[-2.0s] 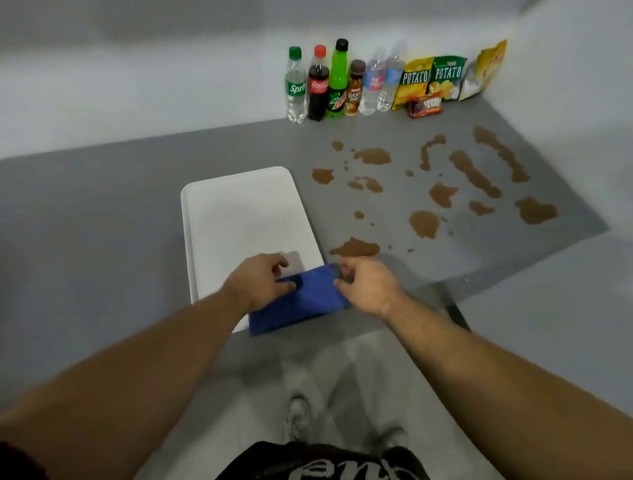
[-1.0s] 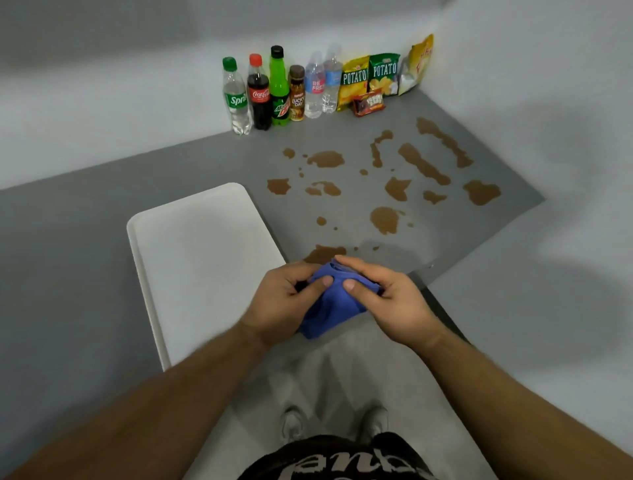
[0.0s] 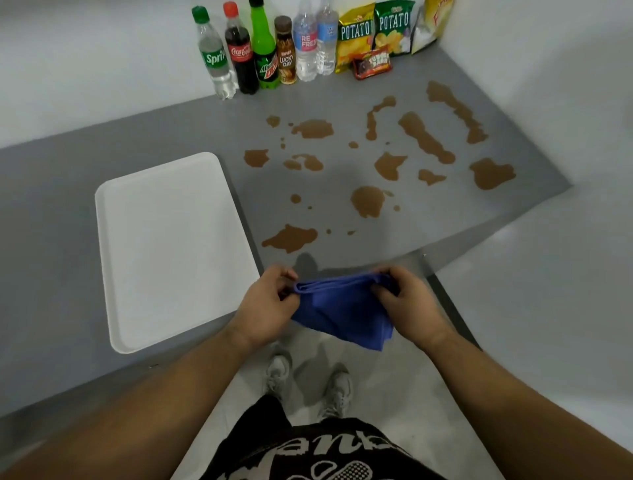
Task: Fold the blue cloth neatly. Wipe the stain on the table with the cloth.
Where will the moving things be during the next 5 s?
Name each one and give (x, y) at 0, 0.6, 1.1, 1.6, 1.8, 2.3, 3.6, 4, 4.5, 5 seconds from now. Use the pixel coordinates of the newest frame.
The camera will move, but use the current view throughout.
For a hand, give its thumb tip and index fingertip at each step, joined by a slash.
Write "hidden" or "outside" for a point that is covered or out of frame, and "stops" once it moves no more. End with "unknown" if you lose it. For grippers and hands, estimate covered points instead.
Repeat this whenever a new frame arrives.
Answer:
blue cloth: (343, 308) (328, 258) (344, 255) (343, 257) (324, 268) (330, 252) (323, 235) (309, 221) (306, 233) (311, 214)
left hand: (295, 294)/(298, 283) (283, 266)/(275, 255) (239, 225)/(233, 201) (236, 217)/(231, 199) (237, 219)/(232, 199) (239, 220)/(232, 200) (239, 222)/(233, 201) (238, 225)/(233, 203) (238, 225)/(235, 204) (239, 224)/(237, 206)
right hand: (375, 285)/(370, 279) (307, 265)/(333, 254) (317, 257)/(341, 228) (321, 271)/(329, 238) (301, 288)/(309, 257) (302, 255)/(317, 228) (288, 233)/(305, 206) (274, 216)/(293, 192) (270, 235)/(287, 207) (279, 220)/(297, 191)

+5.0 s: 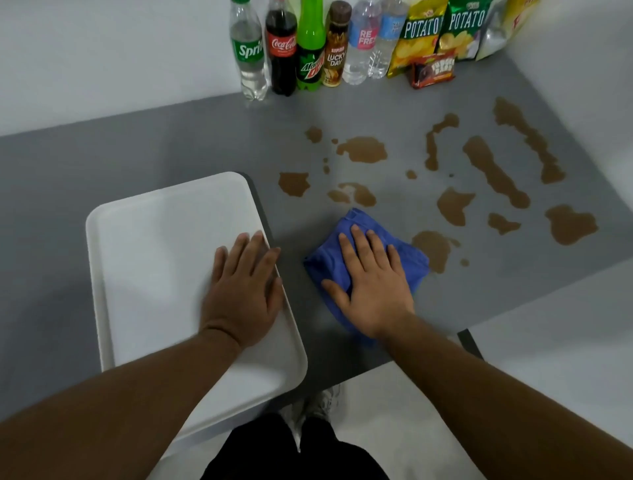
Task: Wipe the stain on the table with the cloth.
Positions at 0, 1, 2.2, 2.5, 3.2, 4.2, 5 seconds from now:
blue cloth: (366, 269) (339, 250) (324, 233) (338, 217) (332, 223) (316, 179) (321, 176)
left hand: (277, 278)/(272, 249) (255, 218)/(259, 200) (255, 204)/(253, 183) (254, 200)/(251, 182) (242, 171)/(246, 150) stops
right hand: (327, 276)/(347, 234) (295, 250)/(309, 213) (281, 234)/(293, 200) (301, 212)/(317, 181) (290, 218)/(316, 186) (283, 172)/(294, 145) (292, 165)/(306, 139)

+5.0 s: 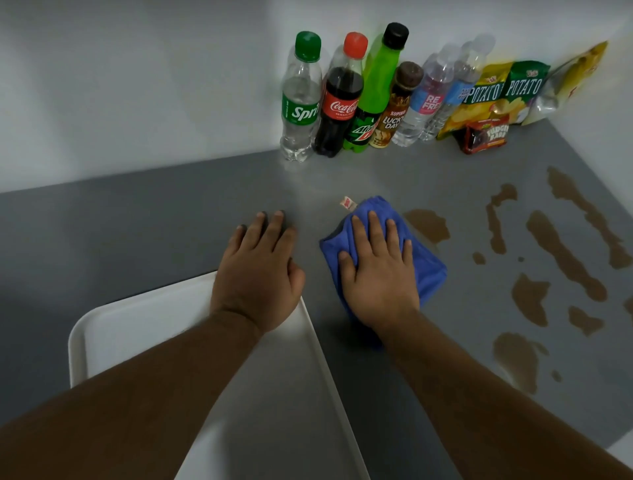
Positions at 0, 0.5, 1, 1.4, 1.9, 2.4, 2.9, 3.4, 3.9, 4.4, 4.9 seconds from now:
blue cloth: (382, 263) (375, 234) (366, 211) (393, 231) (413, 251) (423, 264) (426, 267) (431, 253) (436, 267) (450, 288) (438, 288)
left hand: (289, 261)/(287, 232) (289, 262)/(287, 233) (290, 261)/(288, 232) (290, 261)/(287, 230) (291, 262)/(291, 228) (291, 261)/(292, 225) (311, 258)/(301, 218) (356, 250)/(344, 222) stops
right hand: (347, 249)/(361, 215) (342, 219)/(354, 189) (333, 198)/(343, 168) (360, 222)/(367, 190) (381, 244)/(385, 210) (391, 260)/(389, 225) (393, 264)/(392, 227) (399, 250)/(401, 216) (406, 257)/(414, 228) (416, 279)/(427, 246) (410, 280)/(416, 246)

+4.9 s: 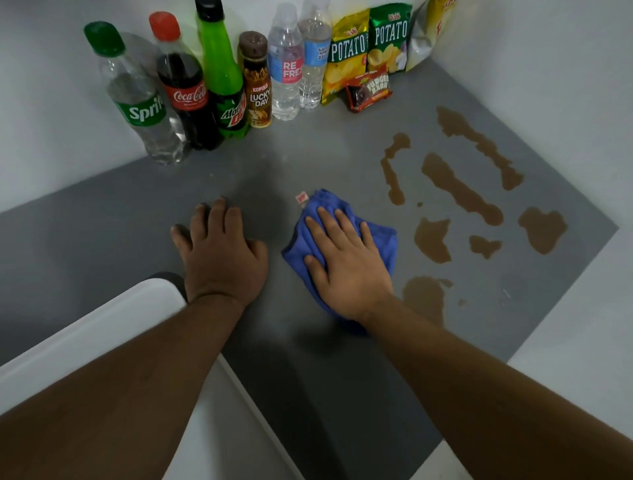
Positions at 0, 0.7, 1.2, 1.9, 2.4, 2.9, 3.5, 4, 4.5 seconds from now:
blue cloth: (340, 253) (369, 286) (388, 320) (393, 320) (424, 333) (442, 347) (439, 339) (445, 340) (467, 351)
left hand: (251, 240)/(231, 214) (251, 243)/(234, 217) (249, 244)/(233, 218) (257, 244)/(246, 215) (331, 289)/(326, 256) (328, 296)/(327, 265) (329, 295)/(327, 264) (332, 296)/(327, 263) (350, 293)/(341, 260)
right hand: (309, 254)/(312, 218) (340, 279)/(345, 241) (358, 318)/(364, 278) (361, 309)/(371, 268) (388, 321)/(402, 280) (396, 340)/(421, 292) (390, 331)/(419, 284) (396, 331)/(420, 287) (426, 351)/(439, 301)

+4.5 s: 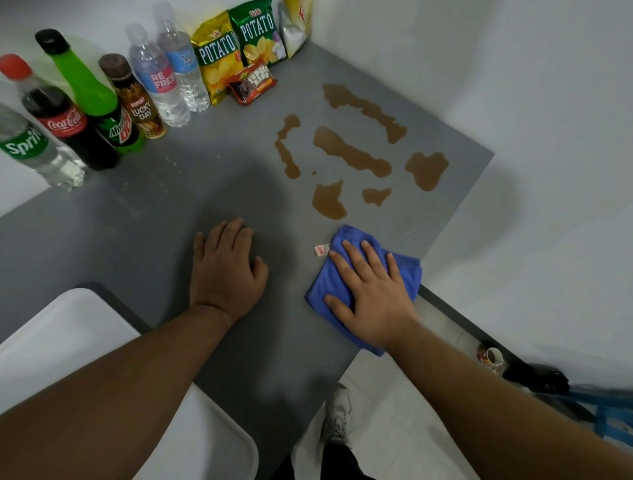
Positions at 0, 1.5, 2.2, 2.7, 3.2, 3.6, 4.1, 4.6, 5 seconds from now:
blue cloth: (364, 285) (394, 242) (387, 222) (375, 221) (362, 212) (352, 218) (339, 221) (327, 222) (320, 238)
left hand: (254, 261)/(244, 236) (282, 243)/(269, 220) (282, 245)/(269, 222) (280, 245)/(268, 221) (280, 247)/(268, 222) (271, 239)/(268, 219) (232, 205)/(226, 187) (229, 205)/(221, 185) (228, 205)/(220, 184)
right hand: (329, 294)/(337, 251) (362, 259)/(363, 220) (355, 230)/(357, 195) (349, 231)/(344, 198) (336, 220)/(333, 191) (324, 229)/(320, 198) (313, 235)/(308, 204) (299, 237)/(298, 205) (288, 259)/(290, 221)

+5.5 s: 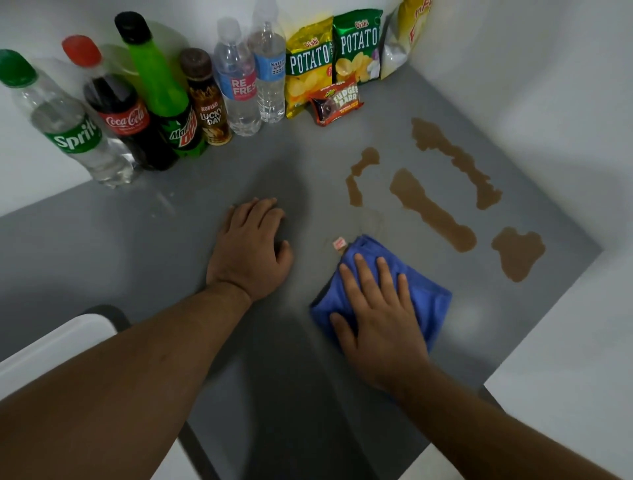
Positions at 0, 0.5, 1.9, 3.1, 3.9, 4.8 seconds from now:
blue cloth: (381, 299) (378, 276) (362, 204) (337, 198) (356, 179) (319, 175)
left hand: (282, 244)/(276, 218) (281, 243)/(277, 218) (256, 197)/(249, 177) (254, 197)/(251, 180) (260, 197)/(253, 177) (255, 196)/(250, 184)
right hand: (336, 310)/(349, 265) (336, 278)/(347, 240) (332, 195)/(339, 165) (307, 211)/(303, 181) (320, 172)/(338, 143) (290, 176)/(290, 142)

